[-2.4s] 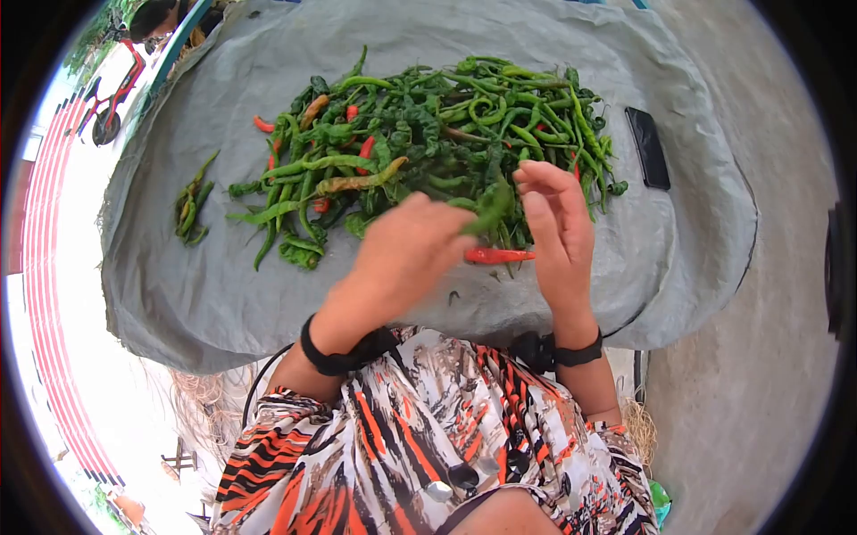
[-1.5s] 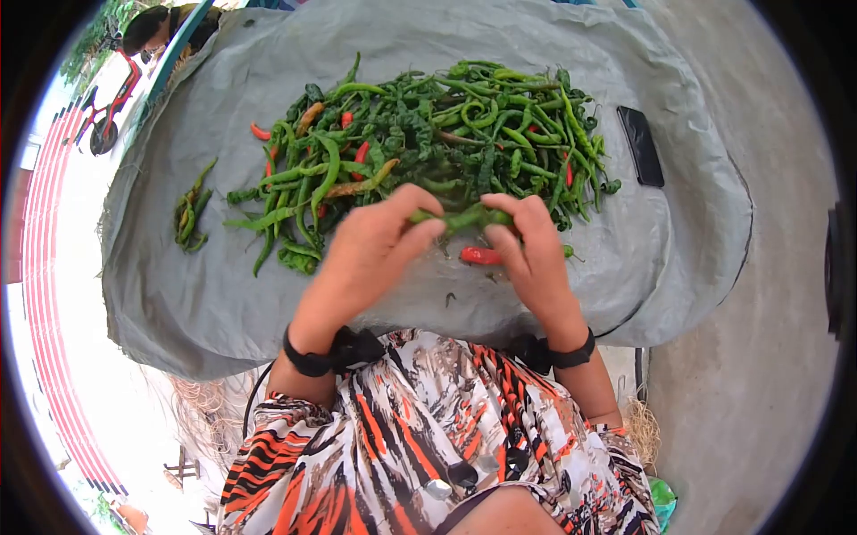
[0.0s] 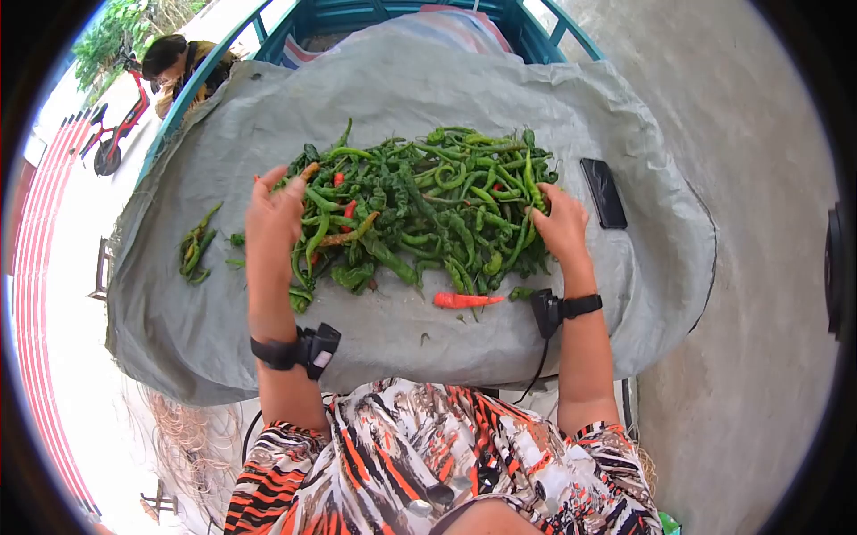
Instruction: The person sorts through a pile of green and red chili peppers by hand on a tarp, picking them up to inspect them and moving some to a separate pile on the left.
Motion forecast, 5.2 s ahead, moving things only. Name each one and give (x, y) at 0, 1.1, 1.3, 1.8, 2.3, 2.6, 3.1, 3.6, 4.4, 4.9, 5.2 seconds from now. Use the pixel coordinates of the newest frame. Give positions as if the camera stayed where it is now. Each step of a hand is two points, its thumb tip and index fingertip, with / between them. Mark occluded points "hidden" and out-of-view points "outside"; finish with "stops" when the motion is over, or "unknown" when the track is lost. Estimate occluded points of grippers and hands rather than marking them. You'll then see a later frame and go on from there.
large red chili: (465, 301) (465, 301) (465, 301) (465, 301) (473, 308) (478, 312) (426, 241) (426, 199) (415, 162) (426, 172) (426, 172)
light green chili: (532, 185) (574, 207) (582, 205) hidden hidden hidden hidden hidden hidden hidden hidden
left hand: (299, 182)/(291, 176) (428, 258)/(434, 238) (404, 225)/(415, 206) (467, 314)/(477, 302) (467, 318)/(480, 306) (456, 316)/(464, 305) (441, 242)/(443, 236) (434, 184)/(446, 187) (416, 181)/(417, 150) (460, 304)/(501, 288) (464, 293)/(491, 278)
right hand: (531, 211)/(541, 187) (563, 229)/(564, 214) (574, 218)/(583, 202) (496, 244)/(509, 223) (477, 256)/(483, 230) (523, 237)/(531, 209) (592, 196)/(589, 178) (592, 188)/(585, 172) (549, 205)/(556, 184) (526, 308)/(530, 267) (521, 302)/(532, 266)

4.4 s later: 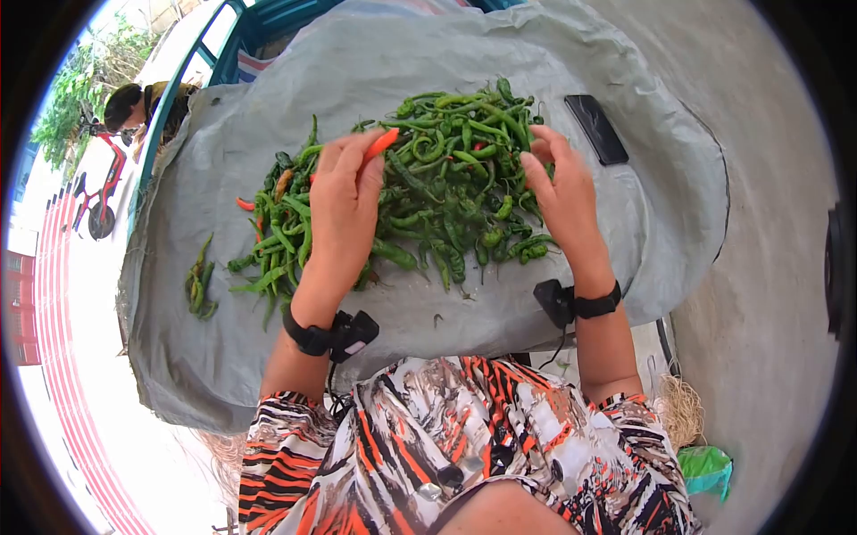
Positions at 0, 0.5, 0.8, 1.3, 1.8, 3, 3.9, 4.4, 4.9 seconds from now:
long wrinkled green chili: hidden hidden hidden hidden hidden hidden (390, 280) (397, 297) (396, 302)
left hand: (378, 166)/(371, 134) (461, 274)/(499, 251) (463, 263)/(488, 242) (426, 225)/(430, 198) (464, 265)/(491, 245) (383, 161)/(368, 144) (404, 234)/(411, 219) (409, 255)/(415, 244) (397, 256)/(404, 248)
right hand: (528, 155)/(531, 131) (532, 264)/(527, 222) (525, 260)/(529, 220) (548, 248)/(550, 225) (519, 290)/(509, 247) (556, 282)/(542, 270) (437, 224)/(415, 200) (429, 246)/(427, 230) (453, 191)/(455, 166)

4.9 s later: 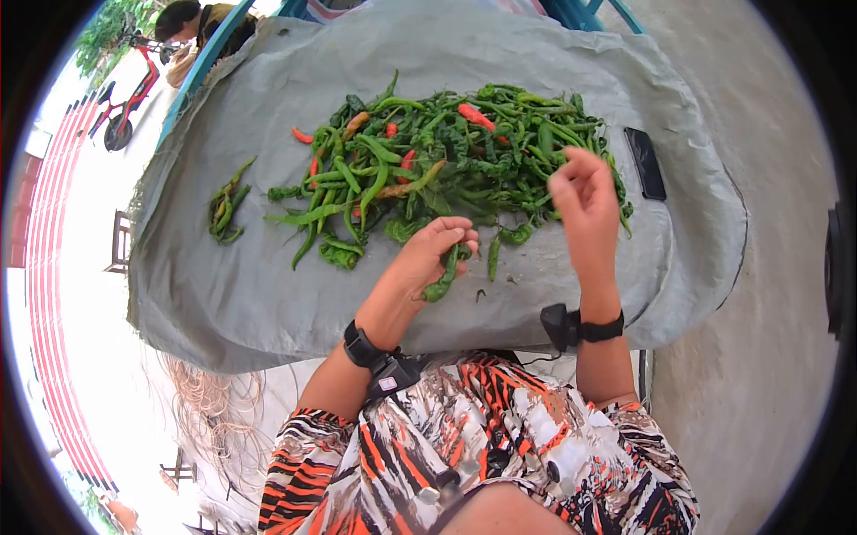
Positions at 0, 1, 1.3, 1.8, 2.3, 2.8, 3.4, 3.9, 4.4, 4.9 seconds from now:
short green chili: (493, 257) (493, 250) (493, 248) (482, 271) (495, 241) hidden hidden hidden hidden hidden
small curled green chili: (516, 234) (516, 234) (516, 234) (506, 243) (515, 149) (515, 149) (515, 149) (515, 149) (515, 149) hidden
straight dark green chili: hidden hidden hidden hidden hidden hidden (494, 244) (531, 126) stops
stubby crinkled green pepper: hidden hidden hidden hidden hidden hidden hidden (441, 236) (451, 256) (479, 168)
left hand: (461, 229)/(467, 223) (496, 255)/(488, 251) (498, 260)/(485, 241) (471, 285)/(470, 266) (486, 258)/(482, 245) (473, 247)/(461, 215) (416, 240)/(400, 221) (434, 256)/(421, 233) (434, 256)/(437, 244) (415, 268)/(414, 241)
right hand: (548, 181)/(556, 158) (505, 261)/(501, 245) (565, 204)/(560, 187) (517, 256)/(508, 232) (515, 230)/(509, 213) (553, 175)/(548, 153) (530, 243)/(514, 223) (493, 249)/(482, 227) (467, 272)/(473, 275) (514, 186)/(497, 184)

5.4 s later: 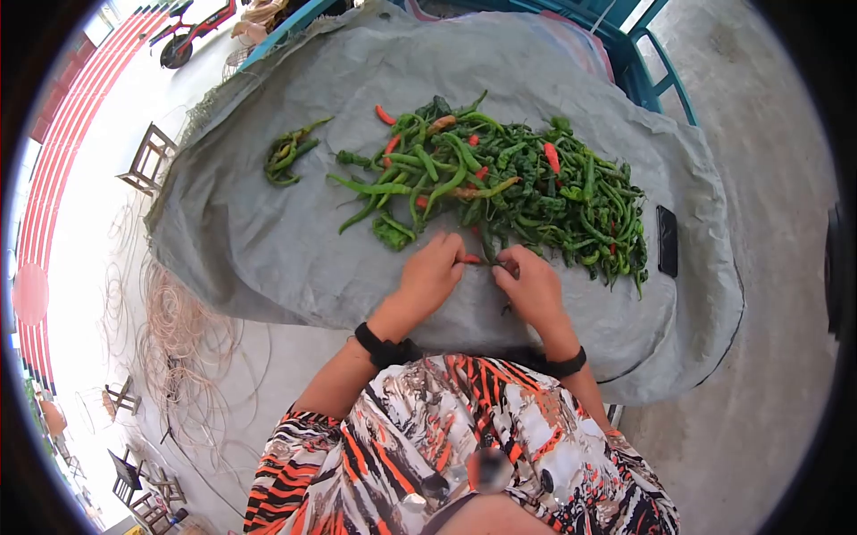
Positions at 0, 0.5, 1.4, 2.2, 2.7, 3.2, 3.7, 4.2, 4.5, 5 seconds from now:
small red chili: (469, 259) (472, 262) (541, 219) (538, 188) stops
thick dark green chili: (490, 250) (551, 211) hidden hidden hidden hidden hidden hidden hidden hidden
slender green chili: hidden hidden hidden (473, 286) (533, 225) hidden hidden hidden hidden hidden
long green chili: hidden hidden hidden hidden hidden (401, 192) (500, 230) hidden hidden hidden
orange-green mottled chili: (486, 191) (486, 191) (486, 191) (486, 191) (486, 191) (486, 191) (486, 191) (477, 193) (487, 229) (541, 110)
long curved green chili: (454, 181) (454, 181) (454, 181) (454, 181) (454, 181) (454, 181) (454, 181) (463, 186) (476, 219) (484, 223)
left hand: (456, 266)/(459, 253) (462, 271)/(463, 261) (474, 245)/(458, 221) (463, 318)/(453, 312) (418, 214)/(396, 197) (381, 232)/(372, 214) (442, 247)/(438, 212) (440, 224)/(436, 203) (444, 252)/(441, 236) (450, 249)/(453, 234)
right hand: (496, 272)/(503, 260) (592, 232)/(578, 215) (562, 227)/(554, 214) (476, 260)/(475, 265) (563, 213)/(548, 201) (516, 240)/(503, 231) (545, 215)/(521, 210) (513, 235)/(511, 203) (492, 231)/(487, 229) (545, 207)/(541, 185)

